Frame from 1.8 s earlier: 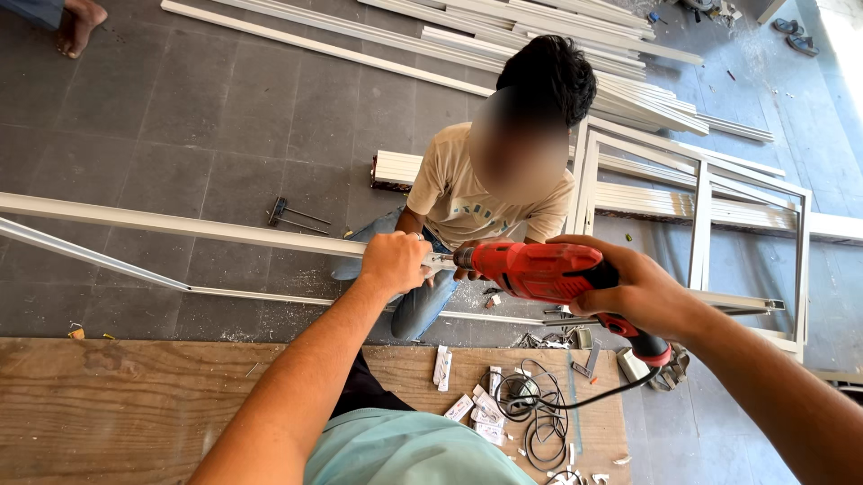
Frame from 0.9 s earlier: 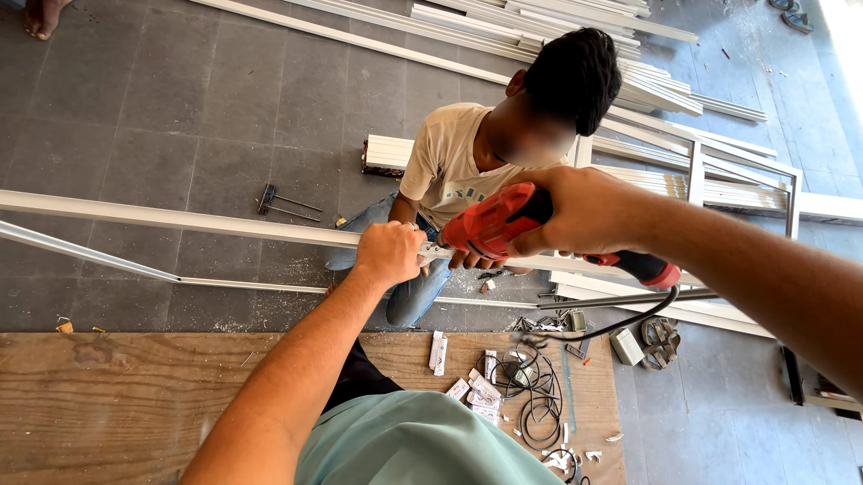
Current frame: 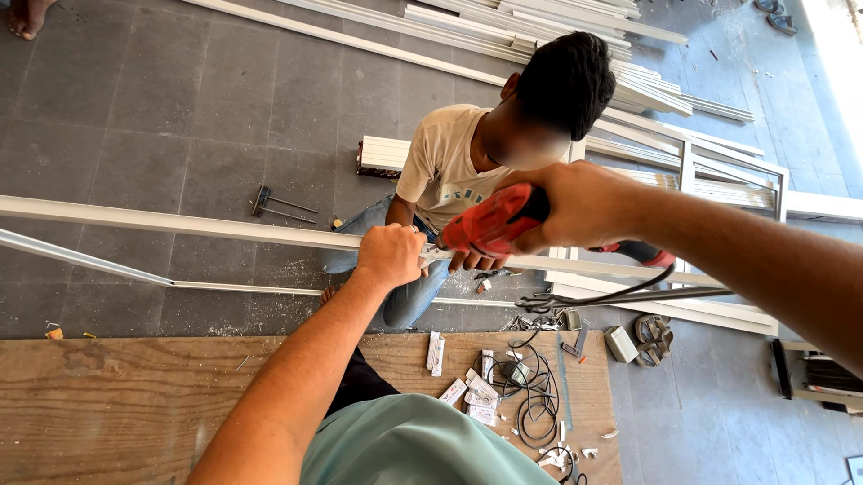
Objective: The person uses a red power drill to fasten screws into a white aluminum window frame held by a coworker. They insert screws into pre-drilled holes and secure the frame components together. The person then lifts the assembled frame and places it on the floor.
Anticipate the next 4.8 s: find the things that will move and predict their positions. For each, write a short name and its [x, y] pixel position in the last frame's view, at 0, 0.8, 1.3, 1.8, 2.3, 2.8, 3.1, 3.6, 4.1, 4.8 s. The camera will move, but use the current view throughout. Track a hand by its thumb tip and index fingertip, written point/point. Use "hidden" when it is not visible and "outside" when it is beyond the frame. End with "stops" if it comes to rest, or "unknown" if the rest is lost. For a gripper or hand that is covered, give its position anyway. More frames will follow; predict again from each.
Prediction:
red power drill: [506, 224] [488, 230] [522, 222] [526, 226] [511, 223] [501, 225] [498, 229] [494, 232] [494, 228] [522, 218]
right hand: [518, 255]/[504, 198] [512, 269]/[481, 204] [538, 256]/[514, 191] [541, 258]/[516, 198] [527, 257]/[508, 200] [524, 260]/[496, 201] [520, 265]/[493, 202] [527, 266]/[482, 207] [528, 261]/[489, 204] [541, 256]/[516, 191]

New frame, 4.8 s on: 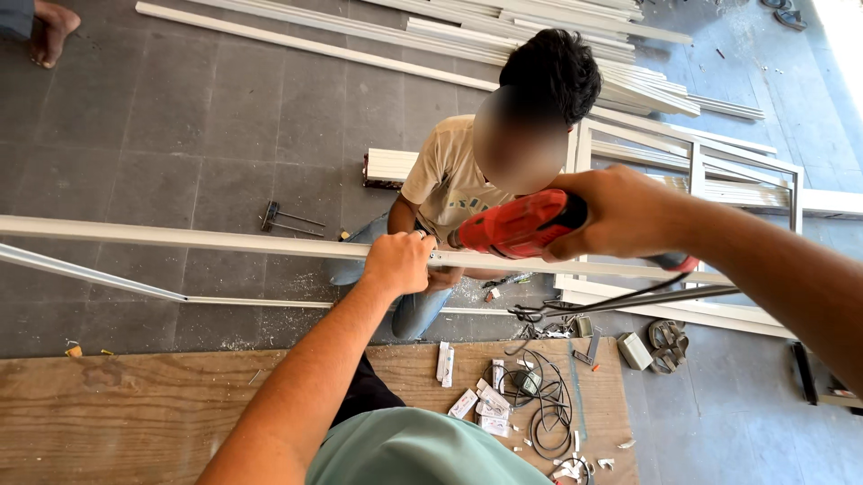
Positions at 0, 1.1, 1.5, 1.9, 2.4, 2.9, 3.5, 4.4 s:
red power drill: [526, 225] [583, 277] [560, 265] [545, 262] [543, 261] [513, 235] [543, 245] [491, 243]
right hand: [546, 263]/[520, 197] [606, 306]/[581, 262] [577, 302]/[559, 243] [565, 300]/[548, 240] [556, 297]/[545, 236] [498, 253]/[493, 222] [552, 262]/[542, 235] [528, 271]/[495, 219]

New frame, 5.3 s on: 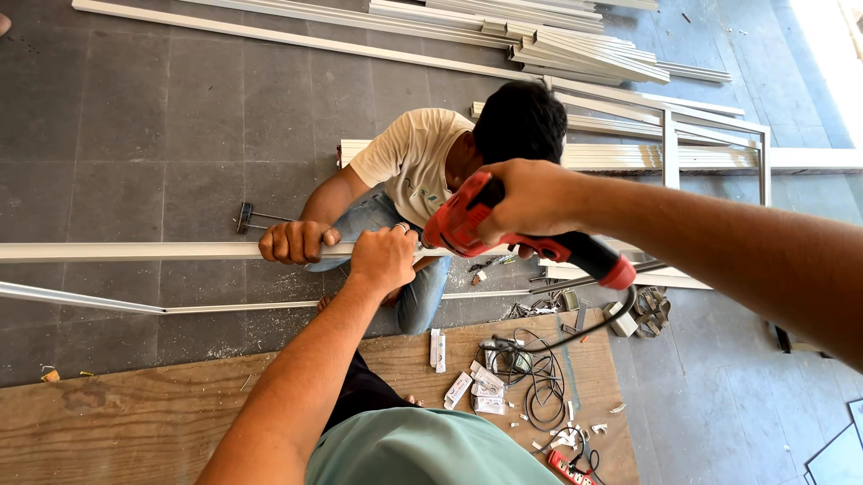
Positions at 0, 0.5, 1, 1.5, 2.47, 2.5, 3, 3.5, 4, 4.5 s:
red power drill: [479, 222] [481, 221] [488, 224] [478, 222] [472, 222] [469, 225] [468, 224] [488, 220] [482, 219] [457, 219]
right hand: [481, 241]/[466, 200] [479, 238]/[469, 212] [484, 236]/[475, 214] [482, 240]/[466, 203] [504, 247]/[468, 204] [505, 248]/[466, 206] [502, 249]/[470, 205] [513, 246]/[482, 200] stops

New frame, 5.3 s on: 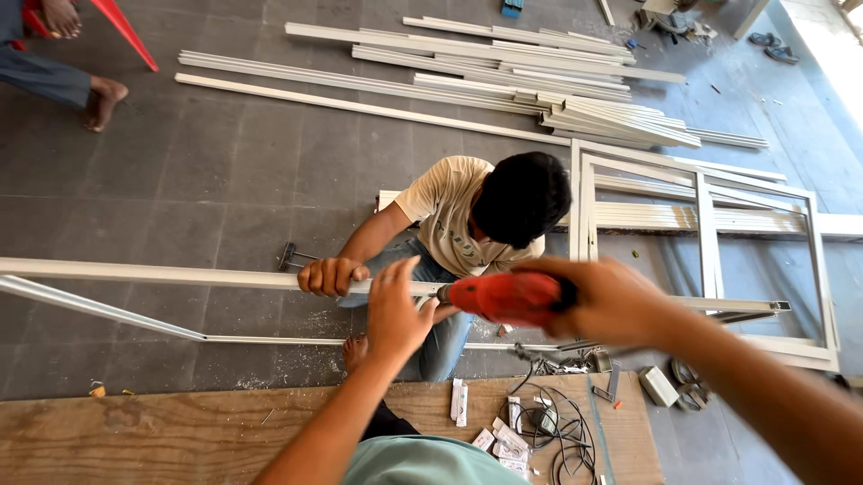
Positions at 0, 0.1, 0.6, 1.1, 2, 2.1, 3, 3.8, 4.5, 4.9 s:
red power drill: [512, 298] [543, 342] outside outside outside outside outside outside [379, 452] [360, 463]
white aluminum window frame: [411, 296] [411, 296] [411, 296] [411, 296] [411, 296] [411, 296] [411, 296] [411, 296] [385, 324] [401, 323]
left hand: [436, 297]/[413, 254] [428, 305]/[418, 294] [480, 424]/[467, 457] outside outside outside outside/[385, 478] [438, 448]/[429, 432] [329, 328]/[327, 286] [334, 318]/[338, 286]
right hand: [552, 340]/[515, 268] [574, 394]/[547, 310] outside outside outside outside outside outside/[445, 465] [366, 480]/[401, 434] outside/[392, 443]

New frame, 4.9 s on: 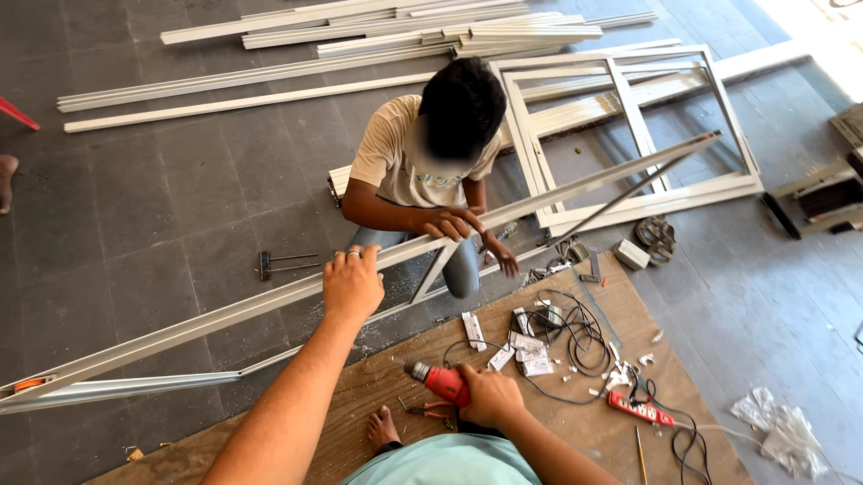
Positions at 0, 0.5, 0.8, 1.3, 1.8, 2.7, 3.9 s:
red power drill: [448, 385] [511, 369] [527, 377] [525, 407] [542, 387] [498, 421] [495, 356]
white aluminum window frame: [434, 264] [461, 261] [462, 264] [468, 282] [472, 280] [468, 284] [466, 288]
left hand: [379, 277]/[372, 248] [424, 280]/[419, 255] [454, 269]/[451, 247] [461, 290]/[458, 264] [463, 288]/[460, 264] [460, 289]/[464, 268] [464, 292]/[459, 273]
right hand: [464, 412]/[462, 365] [462, 407]/[468, 381] [494, 421]/[498, 414] [546, 411]/[529, 409] [528, 417]/[526, 407] [494, 423]/[484, 419] [470, 294]/[464, 277]

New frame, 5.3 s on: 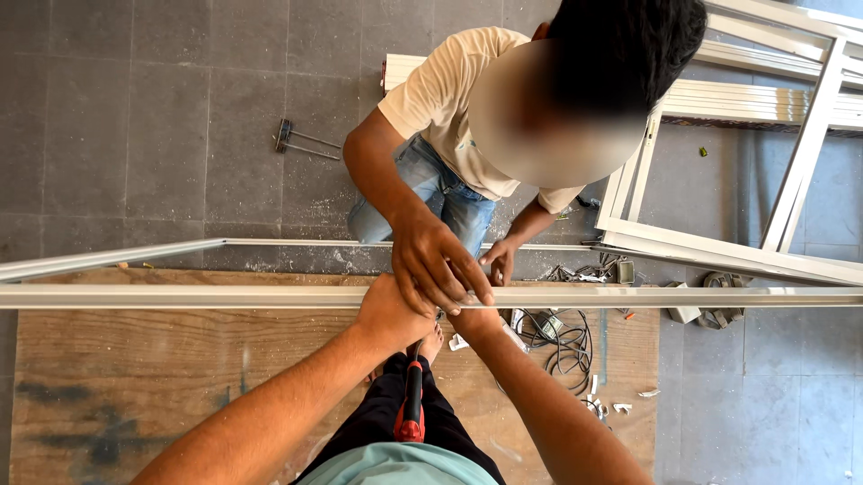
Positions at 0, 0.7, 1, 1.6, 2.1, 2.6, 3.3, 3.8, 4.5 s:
white aluminum window frame: [438, 291] [441, 278] [449, 281] [449, 277] [450, 271] [453, 267] [445, 269] [453, 258] [461, 261]
left hand: [431, 304]/[430, 306] [438, 283]/[432, 279] [435, 285]/[422, 273] [433, 287]/[429, 276] [438, 279]/[428, 268] [438, 282]/[423, 264] [428, 284]/[419, 268] [433, 262]/[436, 252] [436, 257]/[431, 250]
right hand: [432, 284]/[422, 259] [442, 288]/[448, 279] [440, 289]/[451, 270] [434, 269]/[445, 262] [438, 275]/[445, 265] [438, 274]/[449, 260] [435, 273]/[437, 257] [467, 305]/[468, 293] [495, 254]/[494, 245]

